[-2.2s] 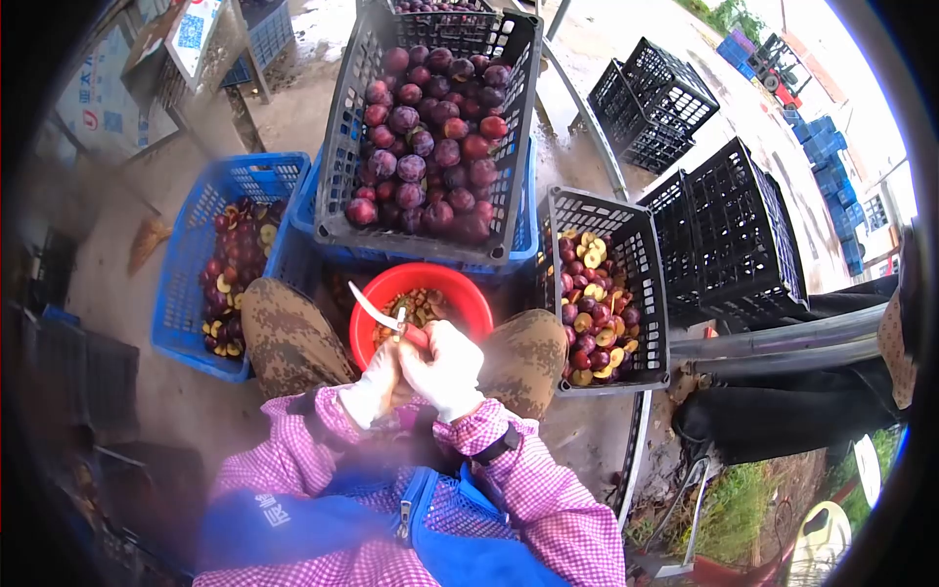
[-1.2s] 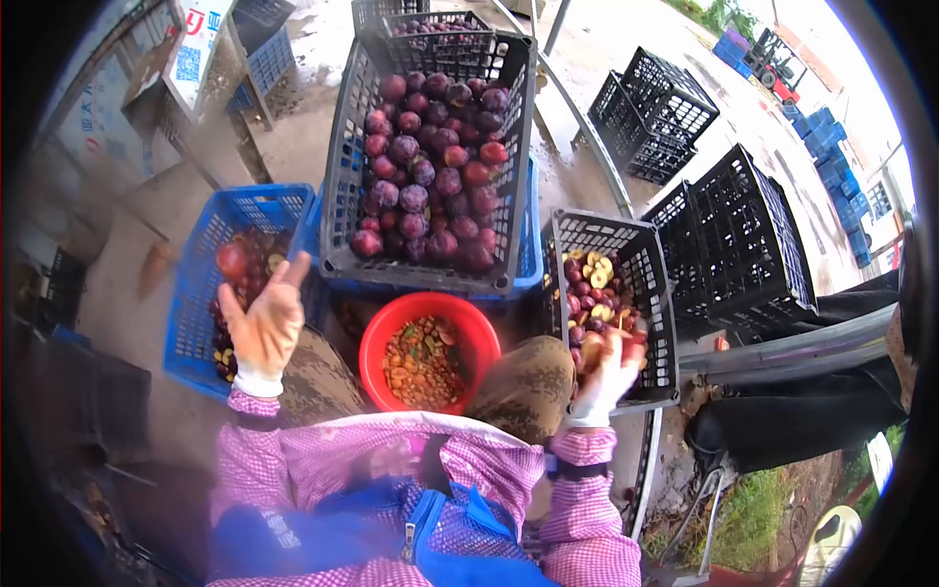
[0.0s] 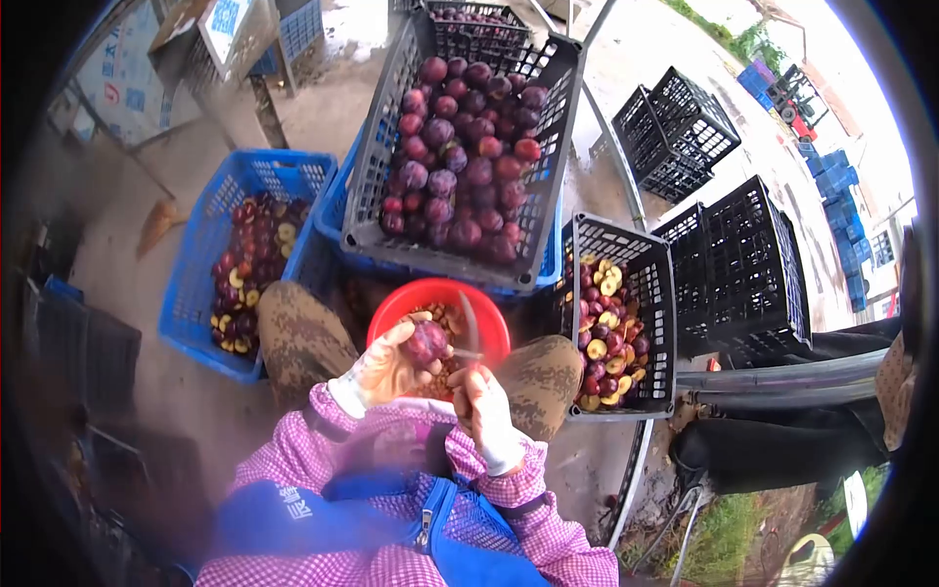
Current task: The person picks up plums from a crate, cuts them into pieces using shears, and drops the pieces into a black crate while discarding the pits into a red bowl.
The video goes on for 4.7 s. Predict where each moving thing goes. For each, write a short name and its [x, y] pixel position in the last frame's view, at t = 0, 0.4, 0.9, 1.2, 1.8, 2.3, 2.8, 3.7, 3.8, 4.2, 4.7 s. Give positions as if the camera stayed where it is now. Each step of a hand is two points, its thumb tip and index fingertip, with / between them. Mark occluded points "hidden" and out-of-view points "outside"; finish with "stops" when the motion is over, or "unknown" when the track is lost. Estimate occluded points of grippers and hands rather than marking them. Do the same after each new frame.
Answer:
red-handled curved knife: [471, 349] [441, 365] [453, 373] [463, 368] [468, 384] [463, 393] [451, 390] [441, 371] [442, 370] [439, 368] [485, 321]
reddish-purple plum: [425, 343] [423, 362] [439, 365] [441, 366] [440, 352] [438, 361] [433, 358] [439, 343] [438, 342] [433, 336] [457, 357]
left hand: [407, 315]/[430, 317] [408, 326]/[436, 352] [431, 337]/[439, 343] [438, 324]/[458, 345] [429, 335]/[446, 322] [441, 378]/[426, 315] [450, 367]/[444, 326] [428, 322]/[447, 322] [437, 328]/[446, 321] [432, 326]/[443, 320] [443, 334]/[447, 326]
right hand: [474, 362]/[454, 370] [439, 383]/[434, 380] [442, 385]/[438, 387] [468, 376]/[458, 411] [473, 398]/[460, 413] [468, 409]/[474, 407] [450, 398]/[454, 397] [437, 379]/[446, 376] [438, 381]/[445, 377] [434, 378]/[441, 372] [476, 339]/[482, 334]

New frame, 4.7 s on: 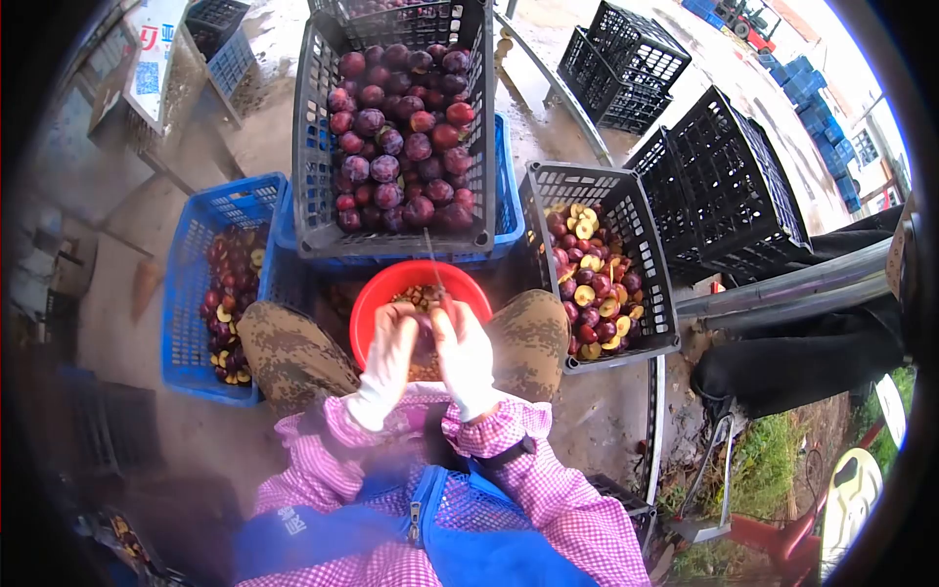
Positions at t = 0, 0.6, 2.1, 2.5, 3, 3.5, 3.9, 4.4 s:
red-handled curved knife: [440, 291] [452, 289] [497, 299] [431, 293] [423, 328] [429, 325] [437, 344] [439, 353]
reddish-purple plum: [423, 333] [422, 364] hidden hidden hidden hidden hidden hidden
purple plum: hidden hidden [394, 200] [406, 291] [404, 322] [408, 323] [400, 319] [404, 329]
left hand: [402, 313]/[407, 304] [411, 329]/[427, 372] [391, 179]/[391, 187] [381, 257]/[417, 274] [386, 285]/[410, 299] [391, 283]/[416, 294] [405, 327]/[401, 281] [415, 347]/[387, 286]
right hand: [434, 310]/[442, 304] [434, 320]/[431, 329] [495, 311]/[480, 316] [433, 307]/[427, 319] [424, 339]/[430, 339] [439, 331]/[435, 373] [443, 357]/[453, 358] [442, 366]/[456, 362]

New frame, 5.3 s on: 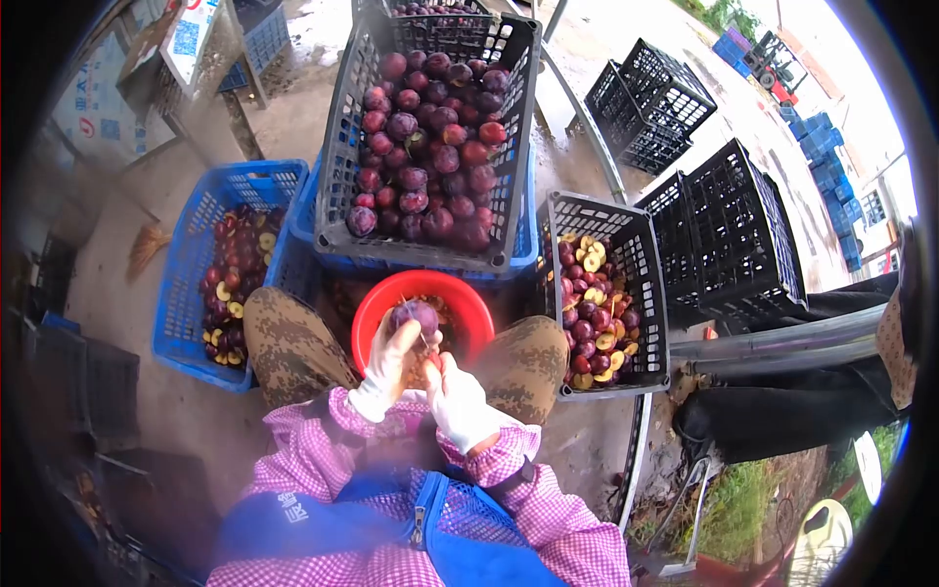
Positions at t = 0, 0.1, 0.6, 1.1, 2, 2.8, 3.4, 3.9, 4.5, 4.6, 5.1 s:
red-handled curved knife: [430, 349] [432, 344] [421, 347] [421, 347] [479, 309] [509, 308] [420, 287] [494, 347] [469, 325] [458, 330] [442, 354]
purple plum: [415, 320] [419, 316] [409, 314] [412, 312] [428, 312] [434, 355] [474, 301] hidden hidden hidden hidden
dark purple plum: [437, 223] [437, 223] [437, 223] [437, 223] [437, 223] [437, 223] [437, 223] [436, 218] [441, 322] [434, 327] [421, 343]
left hand: [420, 322]/[417, 297] [417, 312]/[420, 296] [403, 305]/[415, 287] [401, 304]/[418, 296] [415, 301]/[420, 283] [420, 316]/[451, 347] [464, 287]/[475, 268] [443, 230]/[435, 195] [453, 340]/[446, 293] [448, 345]/[439, 299] [429, 361]/[425, 316]
right hand: [426, 359]/[433, 358] [428, 355]/[437, 353] [419, 356]/[424, 354] [416, 356]/[426, 350] [468, 329]/[461, 331] [507, 317]/[483, 321] [406, 323]/[398, 302] [490, 366]/[480, 364] [468, 340]/[459, 346] [459, 345]/[455, 349] [427, 362]/[442, 358]

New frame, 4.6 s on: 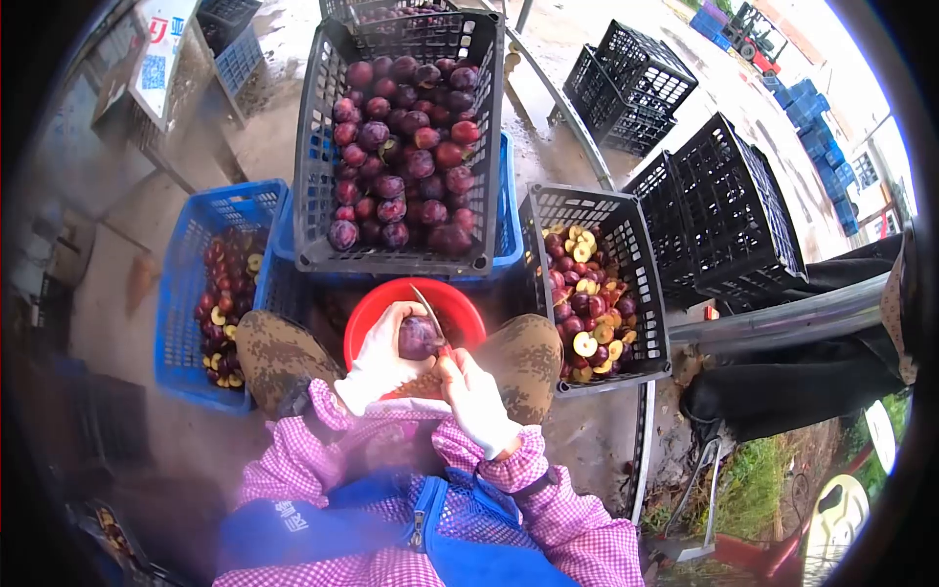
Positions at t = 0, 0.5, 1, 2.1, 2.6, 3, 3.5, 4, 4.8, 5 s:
red-handled curved knife: [442, 339] [430, 364] [450, 364] [429, 377] [425, 379] [427, 374] [421, 371] [469, 320] [483, 314] [507, 322]
dark purple plum: [418, 338] [407, 354] [398, 342] [411, 348] [418, 348] [418, 341] [412, 340] [417, 329] [424, 380] [432, 369]
left hand: [434, 354]/[420, 309] [417, 372]/[408, 327] [412, 363]/[402, 312] [424, 349]/[414, 313] [410, 327]/[424, 322] [400, 330]/[425, 321] [418, 341]/[414, 315] [397, 308]/[407, 300] [418, 340]/[444, 378] [417, 332]/[447, 362]
right hand: [444, 355]/[441, 358] [415, 373]/[431, 368] [454, 377]/[450, 414] [429, 387]/[435, 387] [419, 386]/[428, 384] [421, 383]/[432, 377] [421, 380]/[426, 378] [454, 342]/[454, 340] [477, 326]/[456, 334] [507, 324]/[481, 331]

